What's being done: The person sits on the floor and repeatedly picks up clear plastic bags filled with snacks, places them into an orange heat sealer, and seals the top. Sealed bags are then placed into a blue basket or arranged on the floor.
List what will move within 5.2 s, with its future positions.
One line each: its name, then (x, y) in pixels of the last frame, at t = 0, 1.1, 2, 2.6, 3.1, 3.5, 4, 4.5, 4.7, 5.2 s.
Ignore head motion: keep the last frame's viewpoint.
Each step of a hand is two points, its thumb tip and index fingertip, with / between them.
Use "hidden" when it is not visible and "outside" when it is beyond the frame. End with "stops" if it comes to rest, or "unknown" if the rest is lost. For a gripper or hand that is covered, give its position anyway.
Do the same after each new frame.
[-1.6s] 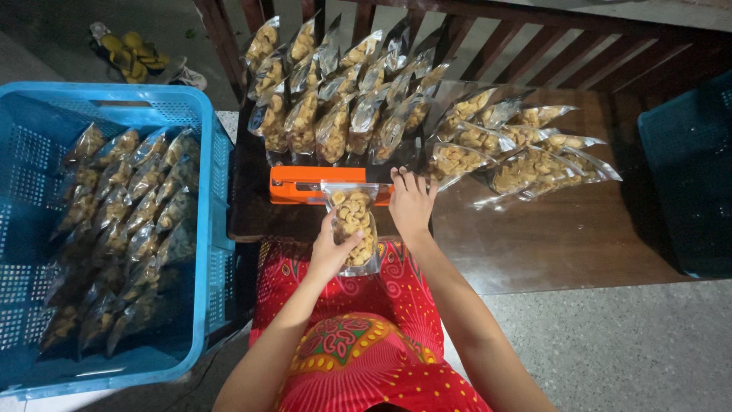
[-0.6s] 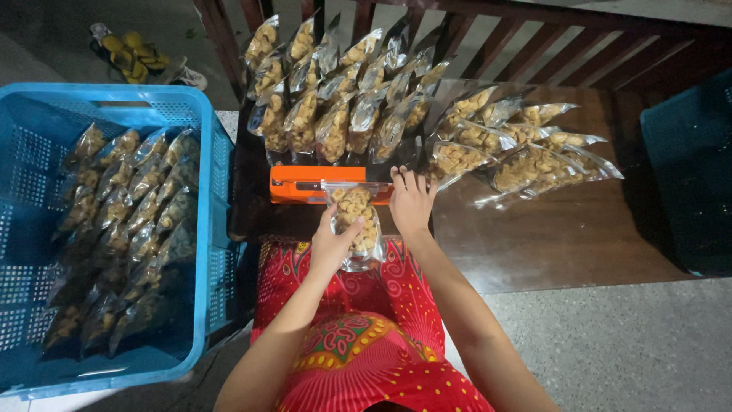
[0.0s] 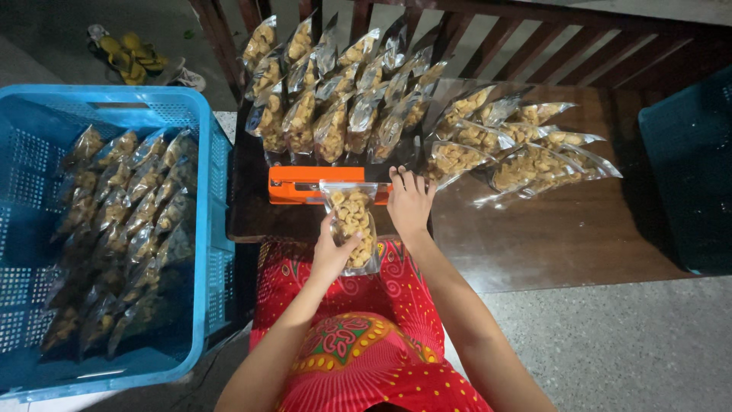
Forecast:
clear plastic snack bag: (352, 227) (351, 225) (354, 225) (349, 243) (208, 271) (105, 323) (172, 316) (174, 313) (196, 297) hidden
left hand: (361, 236)/(333, 210) (358, 237)/(332, 211) (358, 236)/(336, 211) (342, 264)/(327, 227) (214, 308)/(170, 263) (153, 322)/(94, 319) (223, 297)/(209, 296) (186, 311)/(184, 293) (187, 304)/(183, 284) (207, 283)/(209, 291)
right hand: (395, 189)/(394, 169) (395, 190)/(395, 167) (398, 181)/(396, 162) (402, 203)/(388, 207) (240, 266)/(219, 224) (134, 300)/(98, 313) (161, 316)/(155, 310) (165, 313)/(155, 312) (171, 316)/(145, 308) (348, 231)/(345, 220)

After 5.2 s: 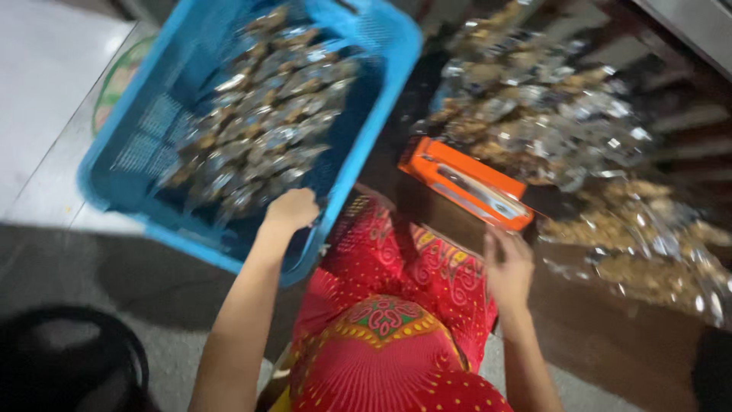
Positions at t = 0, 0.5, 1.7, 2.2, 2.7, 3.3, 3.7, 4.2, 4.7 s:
clear plastic snack bag: (581, 232) (581, 232) (516, 243) (448, 242) (449, 220) (443, 223) (441, 223) (444, 224) (451, 223)
left hand: (316, 203)/(311, 210) (516, 221)/(533, 209) (551, 282)/(559, 226) (483, 256)/(474, 239) (491, 226)/(465, 208) (487, 226)/(463, 209) (487, 227)/(464, 210) (497, 242)/(467, 205) (495, 281)/(502, 246)
right hand: (487, 237)/(489, 225) (623, 283)/(645, 276) (624, 268)/(628, 261) (571, 233)/(572, 228) (574, 198)/(577, 193) (558, 201)/(556, 198) (553, 204)/(548, 200) (554, 204)/(552, 198) (547, 220)/(552, 198)

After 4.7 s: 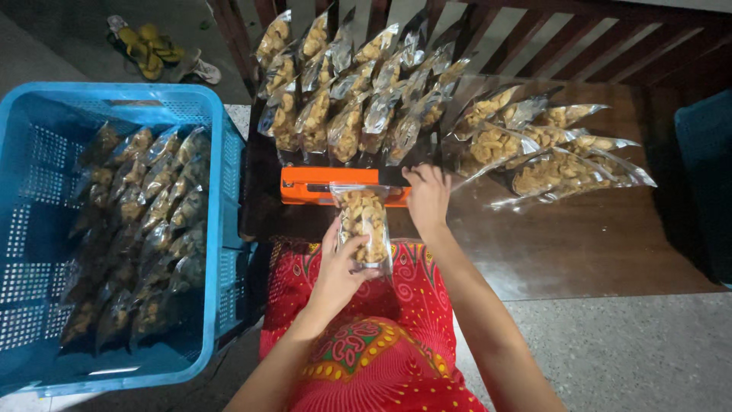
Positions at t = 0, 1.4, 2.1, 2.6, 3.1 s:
left hand: (380, 271)/(370, 237) (372, 269)/(359, 239) (367, 281)/(359, 231) (368, 283)/(364, 225) (368, 282)/(363, 221)

